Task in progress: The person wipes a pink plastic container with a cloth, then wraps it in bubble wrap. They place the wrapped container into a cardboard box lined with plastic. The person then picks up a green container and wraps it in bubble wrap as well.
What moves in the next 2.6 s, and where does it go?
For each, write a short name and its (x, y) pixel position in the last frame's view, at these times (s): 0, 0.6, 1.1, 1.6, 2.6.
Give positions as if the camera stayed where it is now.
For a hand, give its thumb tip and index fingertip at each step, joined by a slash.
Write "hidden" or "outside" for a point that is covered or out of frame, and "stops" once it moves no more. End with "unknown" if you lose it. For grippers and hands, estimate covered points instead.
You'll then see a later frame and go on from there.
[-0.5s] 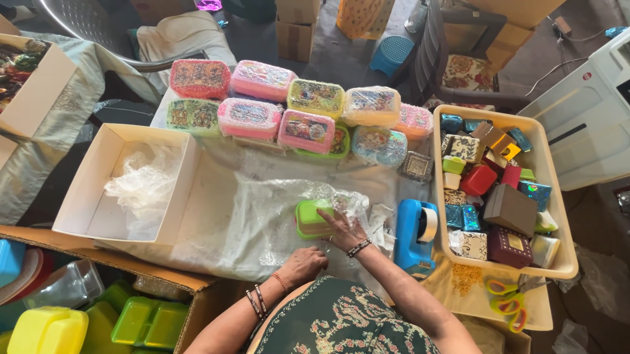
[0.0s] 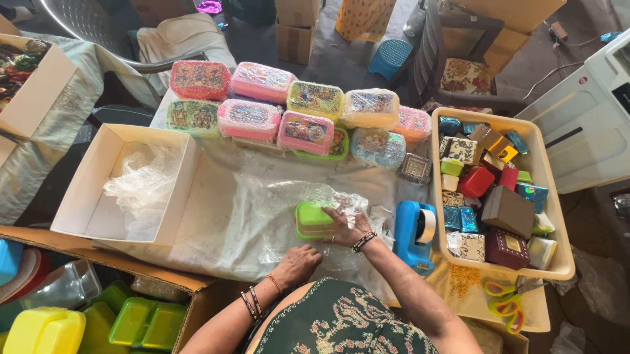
clear bubble wrap sheet: (313, 224) (317, 219) (322, 215) (328, 211) (319, 218)
left hand: (315, 262)/(314, 262) (317, 249)/(317, 250) (315, 223)/(314, 218) (317, 225)/(314, 218) (320, 233)/(321, 232)
right hand: (323, 240)/(322, 205) (325, 242)/(324, 207) (339, 232)/(326, 213) (330, 234)/(324, 217) (326, 204)/(316, 191)

